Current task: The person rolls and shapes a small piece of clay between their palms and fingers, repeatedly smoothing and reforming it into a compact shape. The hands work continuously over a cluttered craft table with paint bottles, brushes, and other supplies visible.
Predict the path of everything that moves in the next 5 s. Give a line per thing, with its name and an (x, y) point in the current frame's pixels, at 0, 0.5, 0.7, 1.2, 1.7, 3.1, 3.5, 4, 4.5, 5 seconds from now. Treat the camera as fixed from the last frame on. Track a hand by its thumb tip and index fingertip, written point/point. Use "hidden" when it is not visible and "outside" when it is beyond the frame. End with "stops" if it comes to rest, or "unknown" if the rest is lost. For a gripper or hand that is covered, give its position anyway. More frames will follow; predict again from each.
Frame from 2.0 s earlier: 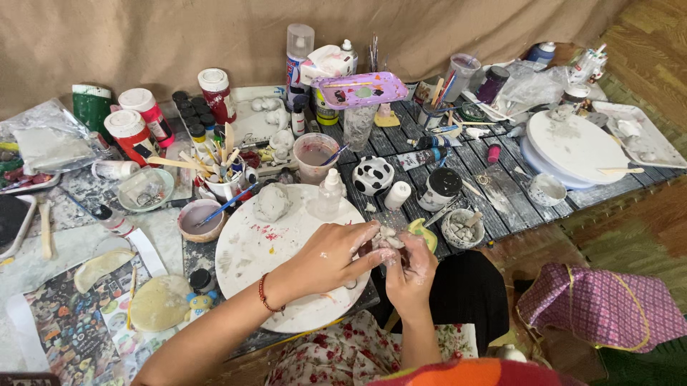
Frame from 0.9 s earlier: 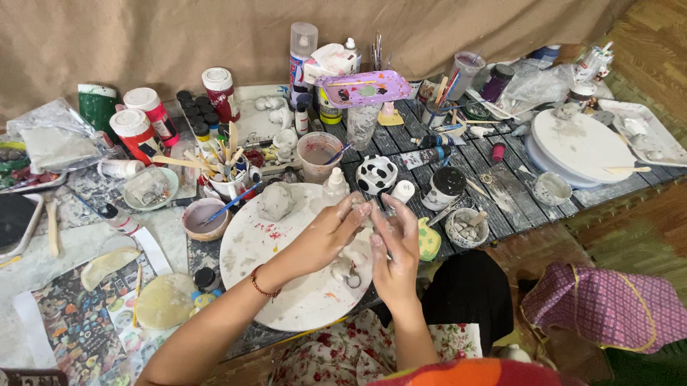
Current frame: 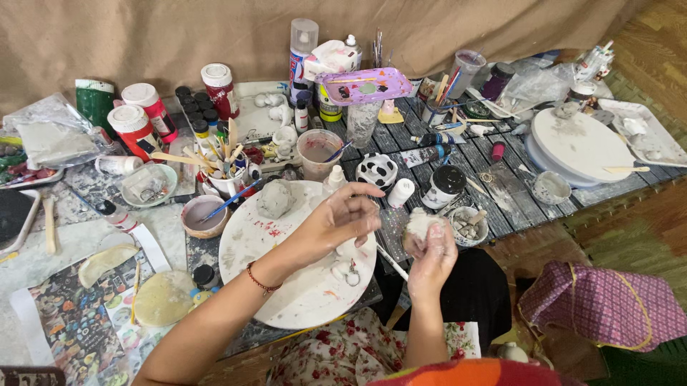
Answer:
small piece of gray clay: (422, 226) (404, 221) (394, 225) (389, 238) (407, 225) (411, 228) (411, 232) (383, 224) (370, 227) (368, 235)
left hand: (372, 223)/(379, 198) (380, 249)/(383, 208) (381, 250)/(382, 210) (376, 250)/(374, 199) (378, 246)/(377, 203) (388, 258)/(405, 209) (388, 242)/(387, 230) (378, 236)/(379, 216) (375, 239)/(377, 211) (373, 240)/(363, 246)
right hand: (437, 229)/(422, 223) (406, 231)/(401, 215) (401, 233)/(398, 213) (393, 243)/(390, 226) (423, 225)/(401, 226) (399, 236)/(408, 219) (413, 235)/(406, 229) (398, 236)/(394, 206) (380, 238)/(383, 211) (383, 254)/(382, 211)

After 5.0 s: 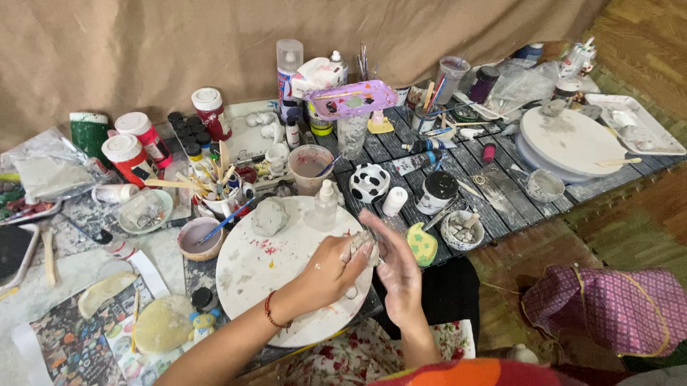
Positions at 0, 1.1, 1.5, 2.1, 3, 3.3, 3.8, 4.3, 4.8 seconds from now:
small piece of gray clay: (364, 246) (381, 250) (388, 262) (416, 252) (359, 243) (340, 240) (335, 261) (343, 277) (349, 259)
left hand: (369, 250)/(360, 257) (377, 242)/(384, 235) (377, 256)/(382, 254) (367, 236)/(375, 253) (323, 204)/(368, 200) (331, 205)/(360, 214) (329, 212)/(375, 222) (349, 236)/(374, 274) (301, 238)/(307, 209)
right hand: (379, 264)/(375, 221) (371, 257)/(385, 234) (374, 267)/(376, 235) (434, 248)/(406, 263) (336, 257)/(340, 217) (337, 259)/(402, 213) (354, 257)/(329, 234) (351, 271)/(347, 245) (366, 250)/(339, 224)

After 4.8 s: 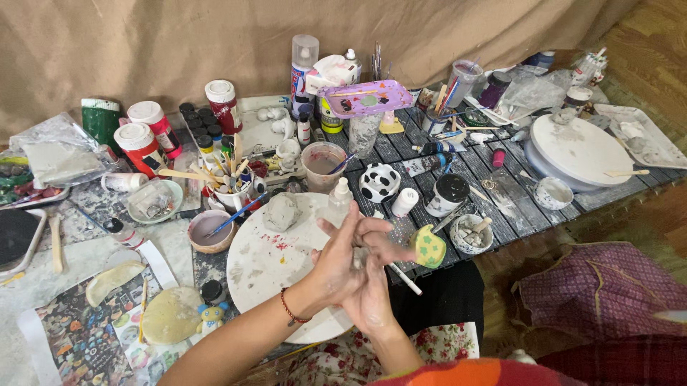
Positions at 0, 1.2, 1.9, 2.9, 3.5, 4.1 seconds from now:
small piece of gray clay: (359, 258) (361, 265) (355, 261) (331, 222) (373, 217) (363, 208)
left hand: (310, 235)/(319, 206) (364, 207)/(406, 195) (358, 213)/(402, 190) (295, 180)/(320, 139) (369, 219)/(368, 213) (362, 208)/(364, 207)
right hand: (376, 250)/(349, 223) (363, 264)/(359, 237) (356, 265)/(360, 237) (327, 230)/(340, 216) (374, 219)/(388, 209) (372, 212)/(370, 201)

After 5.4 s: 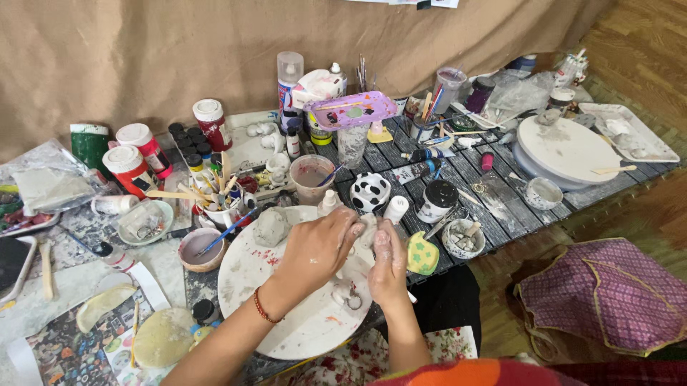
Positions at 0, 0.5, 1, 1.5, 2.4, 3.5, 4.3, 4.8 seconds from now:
small piece of gray clay: (367, 227) (373, 238) (370, 240) (373, 236) (365, 239) (370, 241) (380, 250) (381, 243)
left hand: (361, 226)/(355, 217) (371, 253)/(374, 234) (368, 246)/(378, 240) (354, 242)/(365, 226) (364, 246)/(373, 252) (373, 268)/(376, 254) (378, 261)/(374, 244) (371, 255)/(373, 238)
right hand: (382, 234)/(376, 220) (376, 246)/(385, 227) (379, 242)/(354, 228) (372, 243)/(365, 224) (390, 252)/(374, 225) (367, 254)/(367, 228) (389, 248)/(380, 241) (395, 243)/(384, 239)

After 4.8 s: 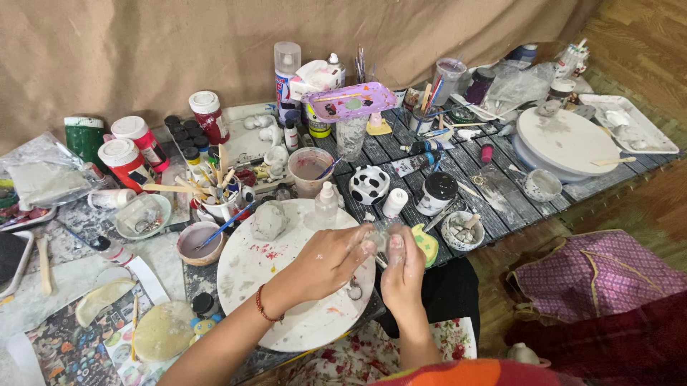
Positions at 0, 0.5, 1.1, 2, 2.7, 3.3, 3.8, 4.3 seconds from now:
small piece of gray clay: (380, 236) (372, 236) (377, 246) (376, 242) (389, 241) (368, 240) (369, 245) (347, 219)
left hand: (371, 247)/(373, 230) (378, 247)/(376, 221) (352, 237)/(362, 277) (378, 252)/(386, 252) (375, 244)/(386, 230) (372, 237)/(370, 215) (384, 253)/(379, 226) (354, 215)/(357, 239)
right hand: (394, 236)/(383, 232) (429, 271)/(404, 197) (363, 257)/(366, 229) (387, 252)/(369, 217) (397, 246)/(379, 225) (373, 267)/(380, 212) (370, 270)/(393, 210) (430, 258)/(408, 208)

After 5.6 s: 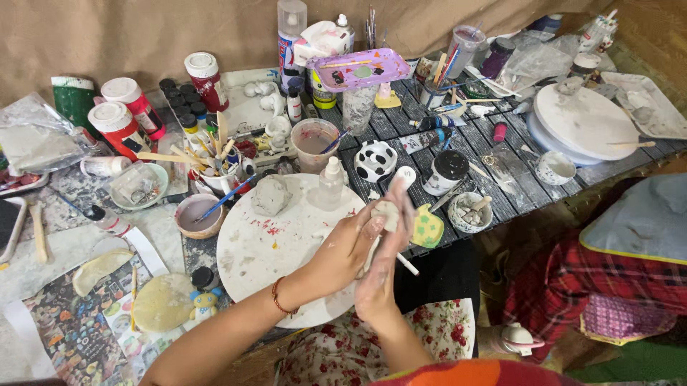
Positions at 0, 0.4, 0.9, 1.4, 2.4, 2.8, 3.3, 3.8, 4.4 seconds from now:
small piece of gray clay: (385, 216) (375, 221) (388, 223) (383, 232) (346, 213) (324, 201) (324, 222) (327, 229) (334, 242)
left hand: (379, 222)/(389, 206) (380, 227)/(375, 209) (375, 220)/(372, 235) (372, 225)/(377, 224) (335, 186)/(370, 180) (320, 179)/(326, 144) (304, 183)/(345, 167) (305, 184)/(356, 177) (344, 211)/(368, 161)
right hand: (388, 260)/(398, 195) (405, 255)/(402, 187) (399, 226)/(381, 201) (389, 232)/(383, 221) (336, 235)/(360, 182) (326, 215)/(366, 170) (334, 221)/(324, 192) (338, 221)/(332, 197) (333, 253)/(359, 219)

